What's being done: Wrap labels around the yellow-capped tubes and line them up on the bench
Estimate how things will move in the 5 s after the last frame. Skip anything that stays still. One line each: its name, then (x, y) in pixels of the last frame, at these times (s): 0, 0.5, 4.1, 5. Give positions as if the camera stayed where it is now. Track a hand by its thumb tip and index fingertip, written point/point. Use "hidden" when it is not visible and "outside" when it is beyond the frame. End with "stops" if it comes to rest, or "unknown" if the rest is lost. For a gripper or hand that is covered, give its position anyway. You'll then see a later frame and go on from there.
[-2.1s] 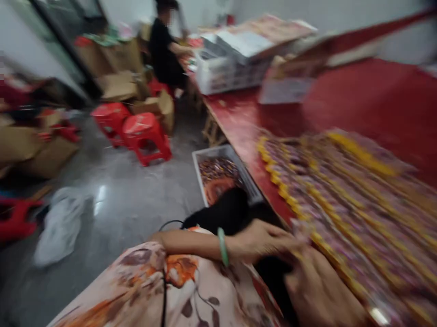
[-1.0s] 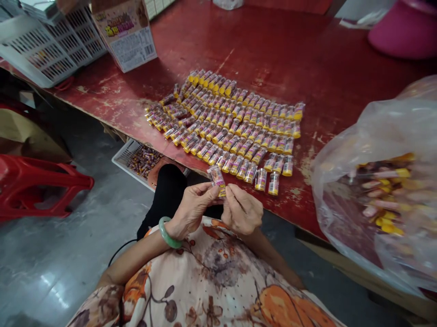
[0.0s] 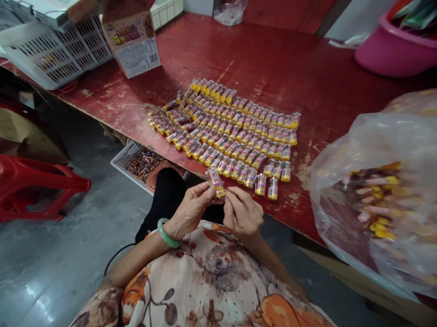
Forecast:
bunch of printed label sleeves: hidden hidden outside (376, 267)
right hand: (227, 199)/(224, 192) (223, 196)/(219, 186) outside (374, 293)/(385, 288)

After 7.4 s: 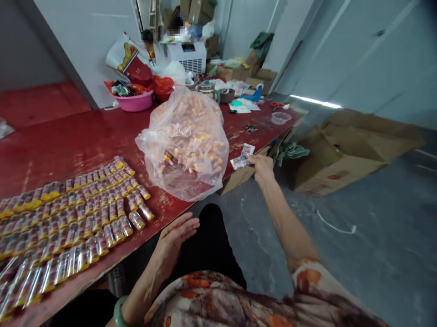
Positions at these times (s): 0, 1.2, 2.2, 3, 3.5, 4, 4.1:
bunch of printed label sleeves: (240, 162) (177, 228) (145, 239) (145, 243) (139, 246) (140, 249) (139, 250)
left hand: (186, 223)/(192, 214) (171, 227)/(175, 220) (155, 234)/(155, 233) (151, 235)/(155, 233) (145, 233)/(147, 236) stops
right hand: (244, 152)/(247, 161) (182, 219)/(184, 216) unknown

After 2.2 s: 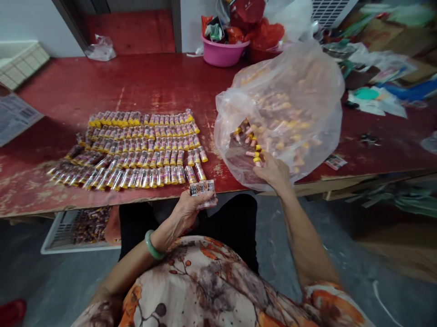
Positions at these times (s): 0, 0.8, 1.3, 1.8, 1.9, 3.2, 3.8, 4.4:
bunch of printed label sleeves: (203, 192) (202, 194) (198, 194) (198, 197) (198, 197) (193, 196) (196, 198) (201, 203)
yellow-capped tube: hidden (224, 209) (233, 208) (230, 204) (229, 205) (220, 208) (215, 205) (212, 198)
left hand: (215, 193)/(211, 191) (213, 192)/(211, 191) (209, 187)/(204, 189) (209, 188)/(203, 191) (208, 188)/(203, 191) (205, 187)/(202, 191) (211, 197)/(208, 198) (215, 205)/(215, 203)

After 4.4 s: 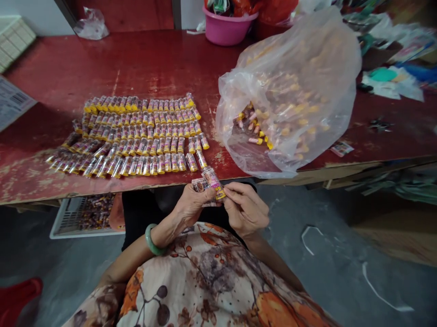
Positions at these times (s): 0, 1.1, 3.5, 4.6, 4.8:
bunch of printed label sleeves: (203, 188) (186, 182) (217, 177) (129, 196) (122, 195)
yellow-capped tube: (214, 183) (196, 170) hidden hidden hidden
yellow-capped tube: hidden hidden (246, 182) (177, 198) (163, 201)
left hand: (217, 189)/(217, 189) (192, 171)/(198, 179) (235, 179)/(224, 175) (137, 188)/(139, 181) (132, 185)/(136, 184)
right hand: (228, 193)/(223, 192) (205, 178)/(205, 180) (236, 186)/(234, 181) unknown

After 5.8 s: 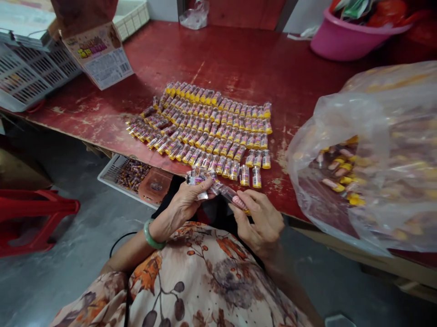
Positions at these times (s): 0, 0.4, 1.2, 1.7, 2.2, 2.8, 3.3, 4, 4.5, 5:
bunch of printed label sleeves: (200, 182) (202, 183) (203, 187) (204, 186) (205, 186) (210, 189) (218, 191) (225, 197) stops
yellow-capped tube: (234, 198) (231, 198) (236, 203) (239, 205) (240, 204) (236, 208) (235, 204) (242, 198) (244, 201) (242, 198)
left hand: (215, 179)/(210, 181) (216, 180)/(211, 181) (223, 190)/(216, 188) (222, 190)/(216, 188) (221, 191)/(214, 190) (225, 195)/(221, 195) (234, 198)/(230, 194) (246, 211)/(240, 209) (247, 216)/(242, 214) (249, 214)/(244, 215)
right hand: (236, 203)/(236, 193) (237, 206)/(235, 196) (239, 209)/(239, 201) (239, 208)/(240, 202) (240, 208)/(242, 202) (233, 212)/(236, 208) (247, 217)/(246, 203) (252, 217)/(248, 218) (252, 223)/(248, 225) (251, 220)/(249, 222)

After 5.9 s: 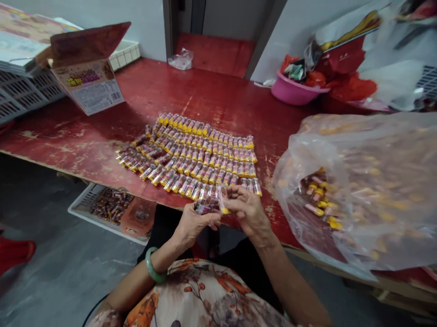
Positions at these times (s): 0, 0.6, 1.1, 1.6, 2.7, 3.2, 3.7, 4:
bunch of printed label sleeves: (206, 206) (179, 209) (217, 219) (236, 219) (248, 230) (250, 234) (249, 233) (247, 235)
yellow-capped tube: (222, 199) (211, 129) stops
yellow-capped tube: hidden hidden hidden (277, 232) (293, 262) (287, 265) (274, 261) (268, 245)
left hand: (222, 213)/(217, 212) (187, 204)/(190, 205) (228, 217)/(223, 216) (253, 223)/(244, 214) (267, 227)/(254, 225) (269, 232)/(255, 229) (270, 241)/(256, 232) (266, 239)/(257, 231)
right hand: (223, 197)/(224, 189) (215, 123)/(217, 127) (318, 203)/(314, 201) (280, 236)/(282, 230) (287, 265)/(299, 259) (278, 267)/(299, 267) (262, 263)/(284, 263) (275, 272)/(277, 252)

